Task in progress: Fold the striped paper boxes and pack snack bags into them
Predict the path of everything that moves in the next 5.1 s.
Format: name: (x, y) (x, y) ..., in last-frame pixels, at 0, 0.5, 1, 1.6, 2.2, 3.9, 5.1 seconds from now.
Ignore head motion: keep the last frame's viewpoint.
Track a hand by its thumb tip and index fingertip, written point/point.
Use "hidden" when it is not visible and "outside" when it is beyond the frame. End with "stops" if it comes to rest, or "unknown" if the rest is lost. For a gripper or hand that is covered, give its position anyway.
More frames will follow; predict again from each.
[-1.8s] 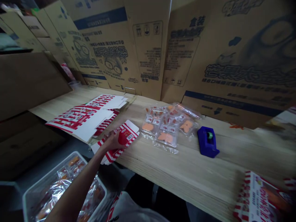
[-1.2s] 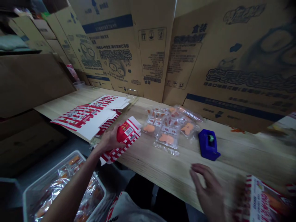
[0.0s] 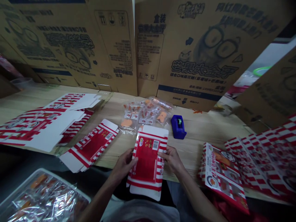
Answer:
red and white striped paper box: (148, 162) (144, 174) (143, 175) (143, 179) (144, 179) (128, 173) (126, 174)
left hand: (138, 158)/(139, 152) (137, 158)/(136, 146) (137, 147)/(138, 144) (137, 152)/(139, 151) (138, 155)/(138, 156) (141, 146)/(140, 145) (129, 145)/(129, 142)
right hand: (157, 154)/(156, 149) (157, 154)/(157, 145) (156, 150)/(155, 146) (154, 154)/(155, 150) (154, 157)/(155, 159) (179, 138)/(177, 142) (142, 149)/(141, 152)

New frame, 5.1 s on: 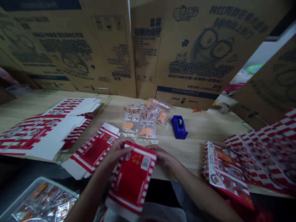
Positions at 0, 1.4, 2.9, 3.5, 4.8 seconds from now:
red and white striped paper box: (132, 178) (141, 162) (137, 161) (141, 163) (150, 186)
clear snack bag with orange candy: (130, 120) hidden (173, 160) (166, 161) hidden
left hand: (133, 148)/(132, 145) (142, 180)/(144, 148) (142, 176)/(144, 150) (144, 180)/(146, 152) (142, 158)/(140, 161)

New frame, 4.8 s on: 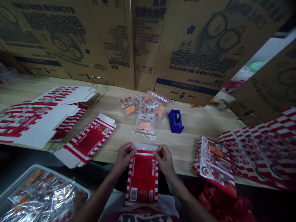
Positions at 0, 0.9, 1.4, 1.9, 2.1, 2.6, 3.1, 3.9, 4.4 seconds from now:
left hand: (137, 150)/(134, 152) (136, 149)/(136, 152) (136, 149)/(136, 154) (137, 151)/(138, 152) (138, 150)/(138, 152) (142, 151)/(139, 154) (143, 150)/(141, 153) (145, 151)/(143, 155) (145, 158)/(144, 151)
right hand: (154, 151)/(157, 150) (153, 150)/(153, 152) (154, 151)/(154, 154) (156, 152)/(155, 147) (183, 130)/(184, 128) (181, 123)/(180, 125) unknown

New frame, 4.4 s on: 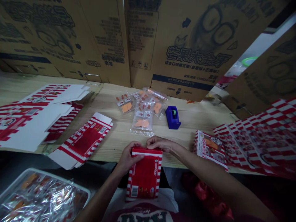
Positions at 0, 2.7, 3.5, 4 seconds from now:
red and white striped paper box: (145, 175) (216, 155) stops
red and white striped paper box: (85, 140) (137, 149) (141, 159) (140, 162)
left hand: (144, 155)/(142, 148) (136, 145)/(130, 138) (134, 143)/(130, 131) (131, 139)/(132, 141)
right hand: (148, 150)/(151, 150) (148, 150)/(146, 144) (150, 151)/(148, 145) (152, 139)/(151, 140)

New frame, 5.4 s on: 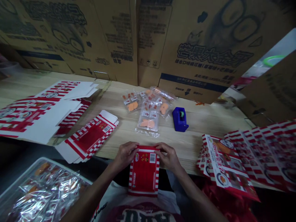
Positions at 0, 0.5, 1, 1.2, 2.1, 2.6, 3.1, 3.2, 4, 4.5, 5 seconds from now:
red and white striped paper box: (144, 170) (145, 170) (144, 168) (133, 163) (130, 173) (131, 152) (131, 155) (133, 154) (132, 143) (134, 146) (136, 147)
clear snack bag with orange candy: (149, 118) (149, 118) (149, 118) (149, 118) (149, 118) (148, 118) (146, 113) (151, 110) (173, 154) (167, 148) hidden
left hand: (138, 150)/(140, 149) (139, 147)/(138, 145) (139, 143)/(137, 141) (138, 134)/(137, 132) (149, 154)/(149, 153) (110, 144)/(108, 142) (128, 173)/(141, 144) (130, 170)/(142, 142) (138, 156)/(138, 133) (139, 163)/(141, 137) (142, 161)/(142, 136)
right hand: (156, 152)/(155, 152) (185, 120)/(185, 123) (186, 131)/(184, 133) (187, 132)/(185, 135) (150, 160)/(148, 158) (142, 122)/(140, 123) (145, 106)/(140, 106) (151, 104)/(145, 103) (171, 137)/(164, 135) (166, 138)/(162, 135) (158, 151)/(159, 143)

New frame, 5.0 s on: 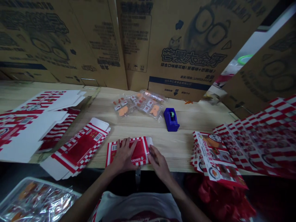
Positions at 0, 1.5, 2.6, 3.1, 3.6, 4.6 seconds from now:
red and white striped paper box: (130, 152) (144, 173) (143, 180) (142, 180) (141, 183) (141, 185)
left hand: (137, 166)/(136, 141) (136, 161)/(124, 141) (138, 167)/(137, 157) (135, 154)/(131, 152) unknown
right hand: (152, 154)/(152, 145) (153, 156)/(158, 140) (154, 158)/(152, 156) (152, 152)/(153, 151) (148, 153)/(147, 155) (149, 156)/(149, 159)

